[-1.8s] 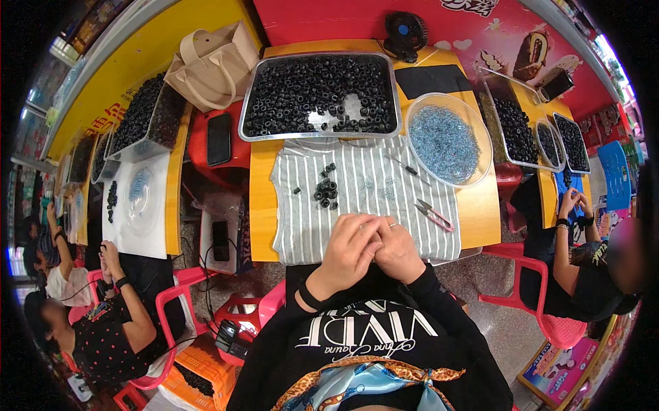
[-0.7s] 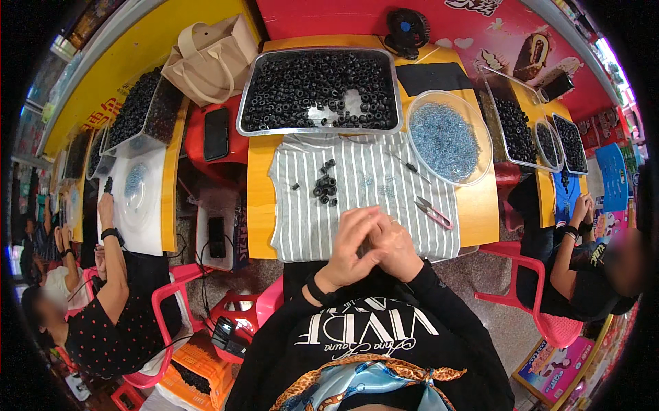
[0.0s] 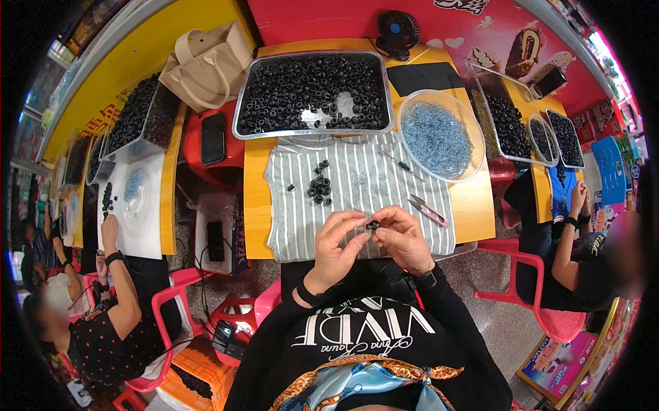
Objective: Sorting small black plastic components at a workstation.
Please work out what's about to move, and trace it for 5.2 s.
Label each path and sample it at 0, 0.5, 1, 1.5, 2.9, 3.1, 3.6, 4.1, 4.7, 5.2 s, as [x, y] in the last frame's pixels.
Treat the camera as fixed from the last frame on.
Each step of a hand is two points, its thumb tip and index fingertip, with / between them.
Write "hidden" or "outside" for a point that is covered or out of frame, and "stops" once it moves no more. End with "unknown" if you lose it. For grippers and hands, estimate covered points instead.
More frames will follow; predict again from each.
small black plastic ring: [373, 225] [371, 227] hidden hidden [374, 242] [372, 229] [375, 228] [377, 227] [365, 233] [359, 240]
left hand: [365, 235]/[365, 219] [364, 233]/[365, 223] [407, 264]/[405, 236] [398, 264]/[394, 232] [371, 244]/[371, 237] [369, 237]/[368, 223] [402, 259]/[399, 236] [379, 242]/[368, 213] [366, 237]/[369, 226] [363, 244]/[370, 229]
right hand: [379, 231]/[374, 217] [376, 232]/[371, 220] [365, 250]/[364, 238] [362, 249]/[360, 238] [379, 245]/[379, 245] [376, 233]/[377, 228] [366, 243]/[367, 233] [379, 222]/[375, 220] [372, 231]/[369, 220] [370, 235]/[369, 224]

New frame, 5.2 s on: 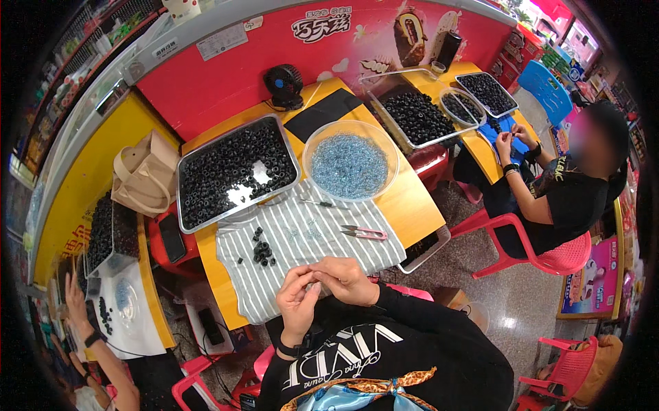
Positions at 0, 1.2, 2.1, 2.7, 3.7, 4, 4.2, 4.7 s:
small black plastic ring: [310, 284] [308, 277] hidden hidden [310, 266] stops
left hand: [316, 285]/[316, 271] [316, 270]/[317, 263] [319, 276]/[320, 273] [316, 279]/[319, 278] [308, 268]/[309, 253] stops
right hand: [317, 276]/[311, 268] [395, 228]/[395, 224] [372, 225]/[368, 221] [295, 246]/[290, 239] [314, 270]/[305, 261] [322, 256]/[316, 249] [334, 237]/[332, 232] [335, 238]/[336, 235]

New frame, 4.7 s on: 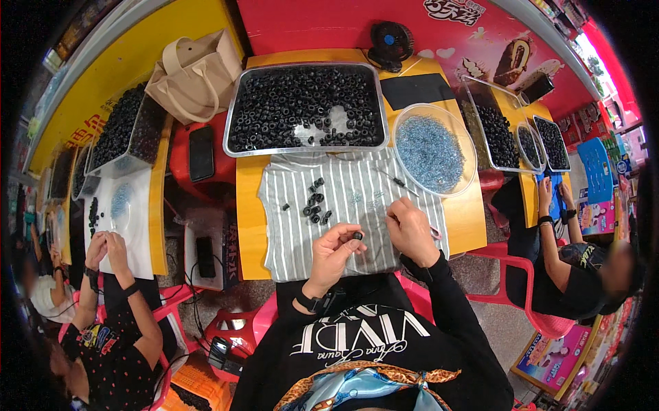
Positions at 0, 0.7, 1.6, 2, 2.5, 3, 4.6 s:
small black plastic ring: [357, 235] [356, 237] [354, 243] [346, 243] [361, 240] [350, 241] [359, 248]
small black plastic ring: [324, 220] [324, 220] [324, 220] [324, 218] [394, 231] [396, 235] hidden
left hand: [357, 241]/[360, 229] [352, 241]/[357, 227] [348, 247]/[355, 234] [341, 246]/[348, 231] [354, 246]/[360, 233] [346, 247]/[352, 235] [351, 251]/[356, 239]
right hand: [390, 217]/[392, 214] [365, 243]/[367, 243] [362, 240]/[361, 236] [337, 215]/[333, 208] [398, 232]/[400, 228] [404, 240]/[405, 238] [361, 257]/[367, 250]

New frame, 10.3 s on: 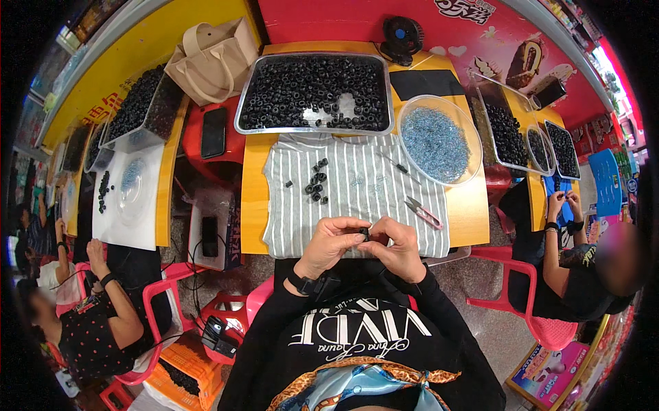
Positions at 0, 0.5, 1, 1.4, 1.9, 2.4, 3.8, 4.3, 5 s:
small black plastic ring: [364, 233] [364, 231] [363, 234] [367, 234] [367, 234] [338, 209] [354, 229] stops
left hand: [359, 237]/[366, 222] [357, 236]/[366, 222] [358, 236]/[366, 225] [362, 236]/[368, 228] [361, 239]/[366, 233] [332, 210]/[338, 202] [348, 229]/[356, 218] stops
right hand: [361, 247]/[373, 237] [364, 242]/[372, 236] [363, 243]/[371, 238] [367, 243]/[374, 235] [373, 236]/[377, 231] [380, 225]/[382, 222] [365, 230]/[362, 227] [363, 241]/[360, 233] [355, 237]/[356, 226]

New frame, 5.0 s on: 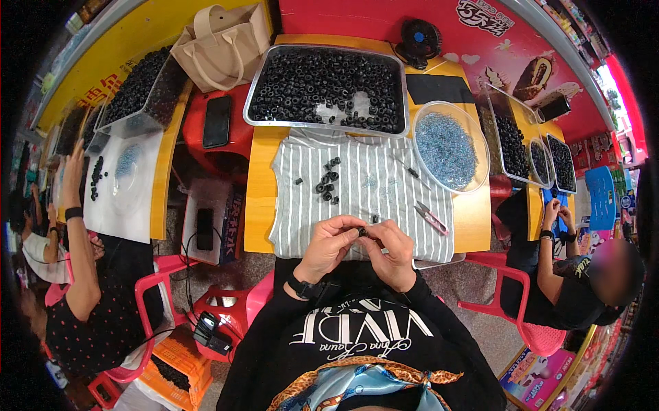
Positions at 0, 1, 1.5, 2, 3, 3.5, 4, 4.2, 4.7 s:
small black plastic ring: [375, 218] [375, 218] [385, 223] [378, 228] [394, 237] [394, 237] hidden hidden hidden
left hand: [355, 233]/[362, 224] [349, 230]/[357, 220] [355, 222]/[366, 214] [358, 224]/[367, 215] [368, 236]/[373, 226] [369, 237]/[377, 228] [366, 240]/[379, 233] [365, 231]/[377, 226] [356, 223]/[371, 222]
right hand: [364, 239]/[366, 228] [375, 224]/[382, 225] [386, 231]/[390, 227] [378, 234]/[382, 228] [371, 240]/[378, 236] [368, 244]/[382, 239] [368, 248]/[384, 241] [369, 244]/[383, 236] [366, 241]/[375, 230]

